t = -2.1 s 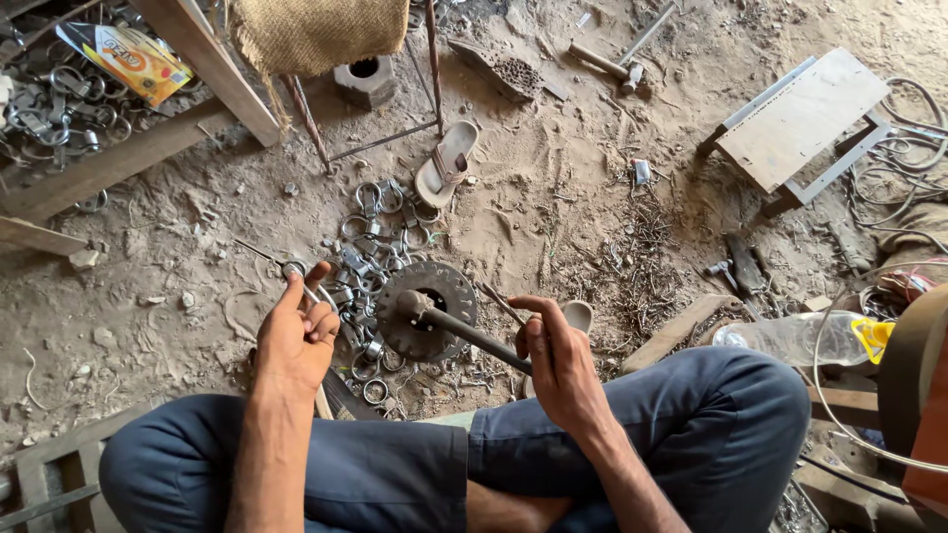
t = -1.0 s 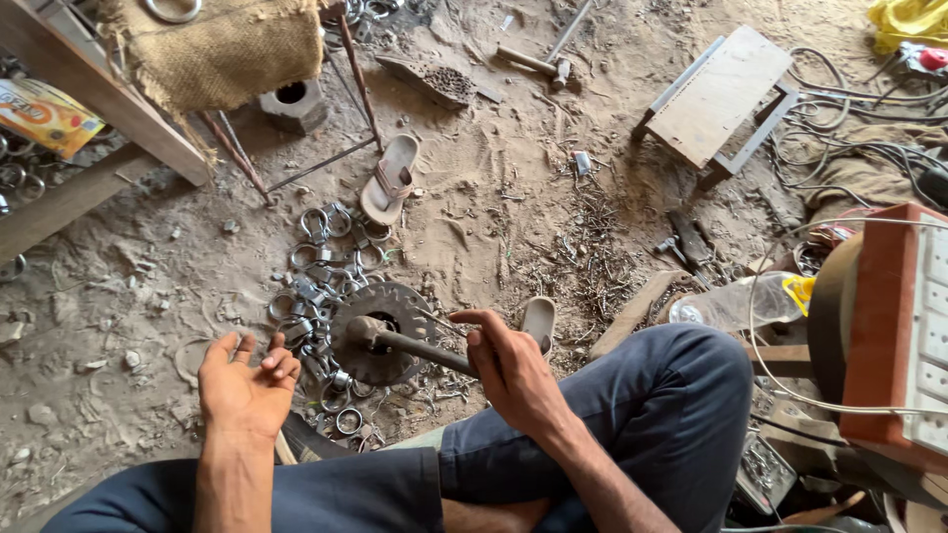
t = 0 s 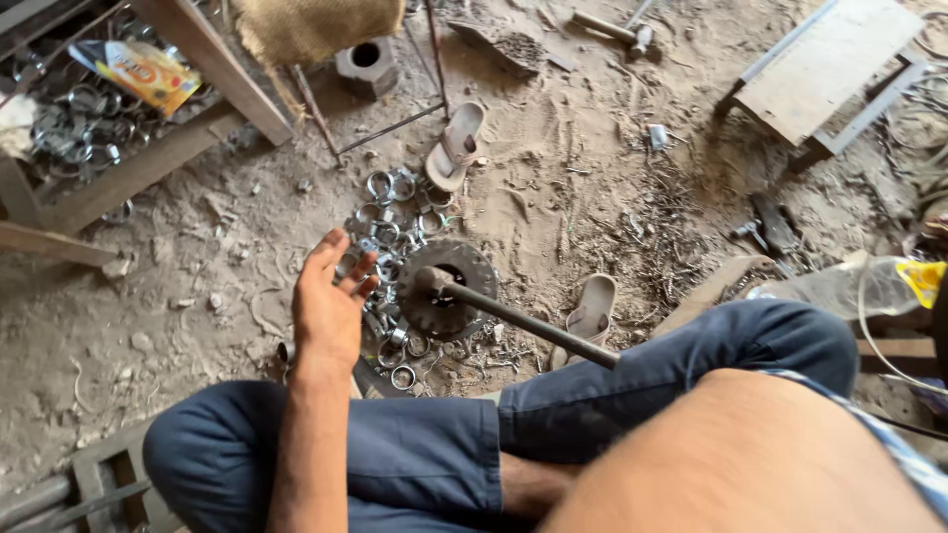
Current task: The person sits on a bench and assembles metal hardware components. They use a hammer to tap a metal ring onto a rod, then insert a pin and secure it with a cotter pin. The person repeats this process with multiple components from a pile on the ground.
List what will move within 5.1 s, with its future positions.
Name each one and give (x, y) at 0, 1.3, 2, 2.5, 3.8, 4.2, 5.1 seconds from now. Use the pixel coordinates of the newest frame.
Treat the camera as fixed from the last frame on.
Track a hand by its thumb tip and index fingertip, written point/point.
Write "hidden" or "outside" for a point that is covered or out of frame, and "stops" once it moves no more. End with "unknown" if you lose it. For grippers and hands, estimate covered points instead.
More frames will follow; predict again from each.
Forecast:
large steel ring with bolted bracket: hidden hidden hidden hidden (452, 244) (421, 244) (422, 250)
small open-ended wrench: hidden (430, 194) (408, 209) (396, 219) (513, 272) (477, 285) (463, 298)
left hand: (329, 251)/(341, 232) (338, 148)/(342, 155) outside (297, 11)/outside (441, 235)/(442, 215) (404, 226)/(412, 228) (406, 231)/(415, 229)
right hand: outside (405, 225)/(433, 204) (408, 232)/(425, 237) (393, 242)/(417, 240) (490, 295)/(486, 270) (482, 296)/(463, 257) (472, 323)/(458, 279)

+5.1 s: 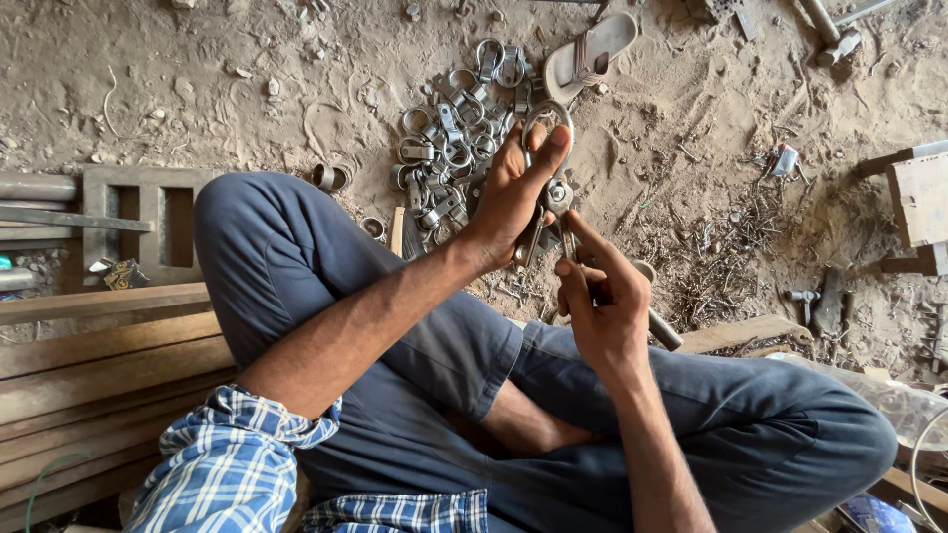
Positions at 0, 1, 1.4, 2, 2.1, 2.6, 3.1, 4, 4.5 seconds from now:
large steel ring with bolted bracket: (550, 166) (555, 191) (532, 176) (529, 187) (531, 188) (534, 223) (553, 210) (524, 204) (541, 205)
small open-ended wrench: (567, 237) (585, 246) (554, 240) (553, 245) (556, 243) (551, 255) (555, 269) (535, 259) (539, 263)
left hand: (556, 141)/(546, 138) (572, 158)/(565, 173) (523, 132)/(522, 146) (518, 126)/(519, 169) (530, 131)/(521, 172) (583, 185)/(569, 210) (592, 211)/(551, 210) (511, 138)/(529, 176) (557, 165)/(553, 185)
right hand: (562, 265)/(573, 216) (590, 263)/(588, 221) (551, 261)/(558, 220) (544, 271)/(551, 229) (552, 270)/(557, 228) (574, 293)/(549, 244) (558, 292)/(549, 263) (545, 269)/(537, 305) (540, 266)/(547, 306)

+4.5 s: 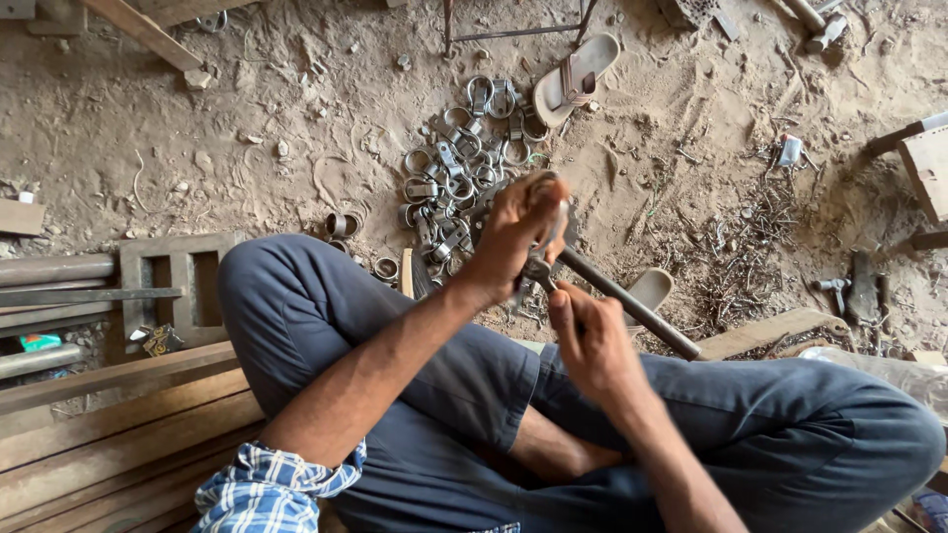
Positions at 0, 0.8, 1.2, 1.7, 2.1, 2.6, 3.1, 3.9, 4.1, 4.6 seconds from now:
large steel ring with bolted bracket: (545, 234) (517, 213) (510, 213) (515, 220) (529, 219) (529, 221) (544, 277) (506, 199) stops
small open-ended wrench: (551, 289) (566, 264) (539, 274) (542, 282) (551, 278) (551, 281) (562, 310) (570, 238) (545, 244) (535, 271)
left hand: (555, 195)/(555, 212) (490, 159)/(509, 200) (473, 156)/(504, 207) (487, 171)/(508, 201) (504, 166)/(521, 200) (504, 148)/(522, 199) (585, 227)/(553, 267) (481, 149)/(489, 193) (449, 148)/(482, 194) (450, 149)/(489, 196)
right hand: (552, 292)/(566, 331) (579, 282)/(571, 253) (547, 297)/(547, 267) (544, 308)/(545, 272) (553, 302)/(553, 272) (557, 306)/(558, 276) (584, 337)/(569, 313) (596, 283)/(583, 237) (556, 291)/(553, 240) (537, 302)/(536, 250)

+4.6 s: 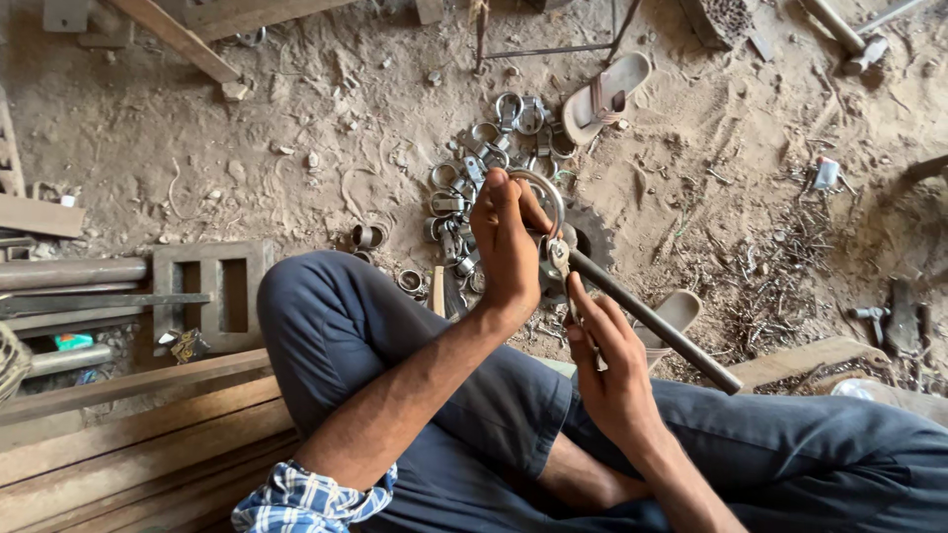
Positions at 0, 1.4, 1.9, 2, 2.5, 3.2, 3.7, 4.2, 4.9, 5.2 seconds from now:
large steel ring with bolted bracket: (545, 219) (573, 245) (557, 223) (562, 226) (595, 250) (585, 234) (586, 224) (565, 213) (560, 239) (567, 237)
small open-ended wrench: (573, 296) (595, 294) (594, 294) (593, 296) (593, 302) (586, 304) (586, 300) (571, 274) (564, 282) (597, 274)
left hand: (495, 173)/(530, 220) (563, 177)/(550, 239) (549, 198)/(532, 239) (558, 212)/(536, 242) (611, 258)/(564, 259) (611, 237)/(555, 255) (607, 221)/(555, 249) (553, 182)/(546, 228) (553, 163)/(546, 223) (564, 178)/(558, 234)
right hand: (574, 328)/(575, 275) (609, 325)/(604, 283) (607, 334)/(585, 272) (602, 340)/(582, 275) (598, 338)/(583, 285) (590, 327)/(582, 287) (594, 327)/(589, 283) (574, 333)/(586, 277) (598, 335)/(574, 282) (645, 323)/(617, 281)

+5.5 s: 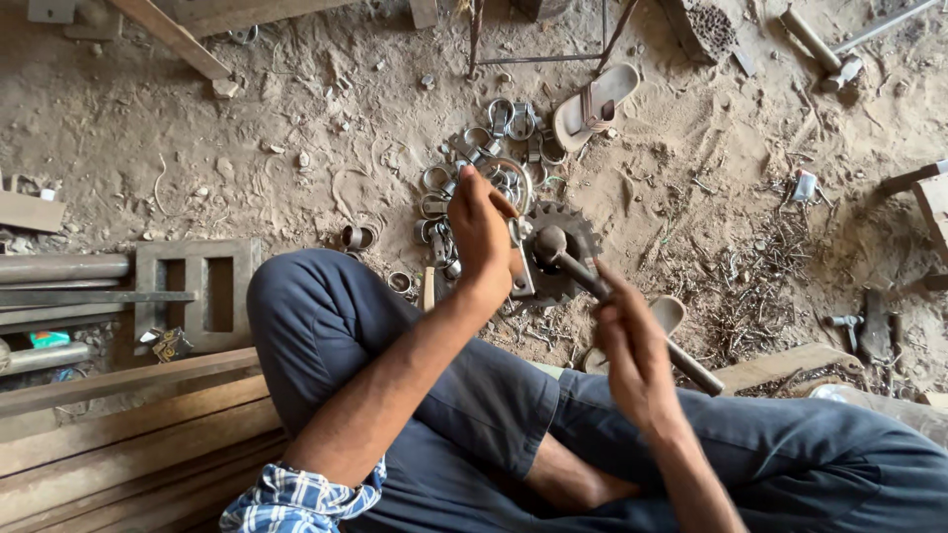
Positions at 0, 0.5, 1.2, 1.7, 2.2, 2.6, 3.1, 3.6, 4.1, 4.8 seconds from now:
large steel ring with bolted bracket: (511, 210) (569, 223) (555, 219) (542, 217) (548, 225) (555, 240) (557, 276) (574, 280) (568, 291) (578, 217)
small open-ended wrench: (598, 277) (579, 293) (573, 267) (561, 265) (585, 278) (582, 286) (571, 308) (594, 318) (583, 331) (607, 285)
left hand: (464, 162)/(495, 200) (553, 206)/(549, 211) (513, 178)/(538, 211) (507, 170)/(529, 196) (523, 173)/(535, 212) (554, 181)/(568, 219) (584, 226)/(580, 266) (597, 232)/(582, 274) (618, 289)/(571, 297) (612, 211)/(557, 230)
right hand: (606, 315)/(597, 271) (594, 325)/(576, 272) (575, 337)/(586, 273) (576, 334)/(568, 269) (599, 323)/(587, 268) (606, 321)/(591, 275) (620, 349)/(581, 301) (629, 333)/(630, 306) (623, 350)/(617, 323) (590, 339)/(593, 294)

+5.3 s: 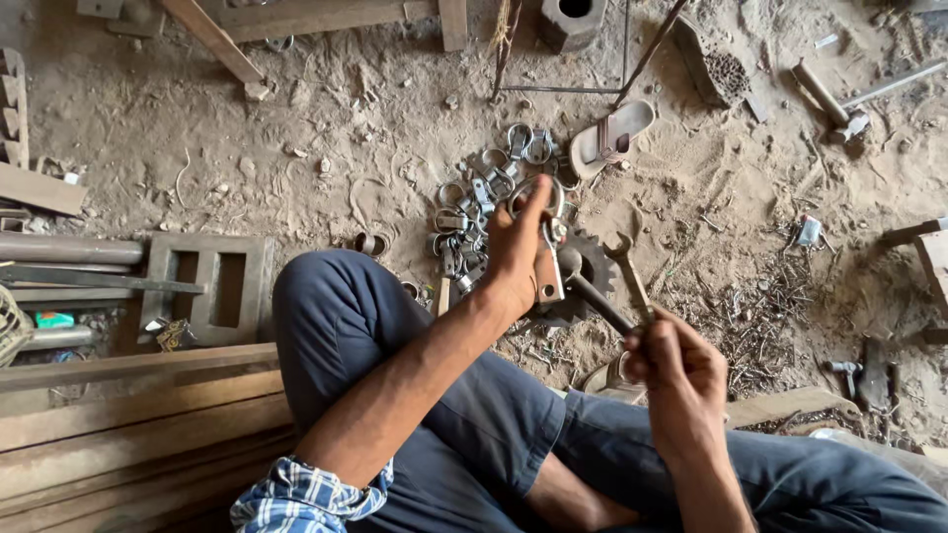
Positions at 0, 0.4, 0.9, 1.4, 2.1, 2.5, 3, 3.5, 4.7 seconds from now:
large steel ring with bolted bracket: (544, 227) (564, 237) (571, 253) (598, 304) (555, 238) (570, 246) (602, 265) (606, 263) (612, 275)
small open-ended wrench: (634, 283) (596, 304) (589, 308) (623, 336) (618, 275) (596, 288) hidden hidden hidden
left hand: (545, 185)/(537, 206) (575, 209)/(568, 218) (564, 207)/(574, 231) (643, 301)/(606, 299) (574, 220)/(547, 213) (585, 224)/(576, 213) (619, 275)/(596, 224) (620, 282)/(606, 234) (632, 290)/(604, 248)
right hand: (668, 324)/(642, 314) (608, 341)/(589, 335) (603, 344)/(598, 325) (666, 341)/(647, 326) (648, 299)/(642, 278) (614, 294)/(621, 279) (617, 302)/(611, 297) (611, 308)/(609, 299) (607, 324)/(613, 314)

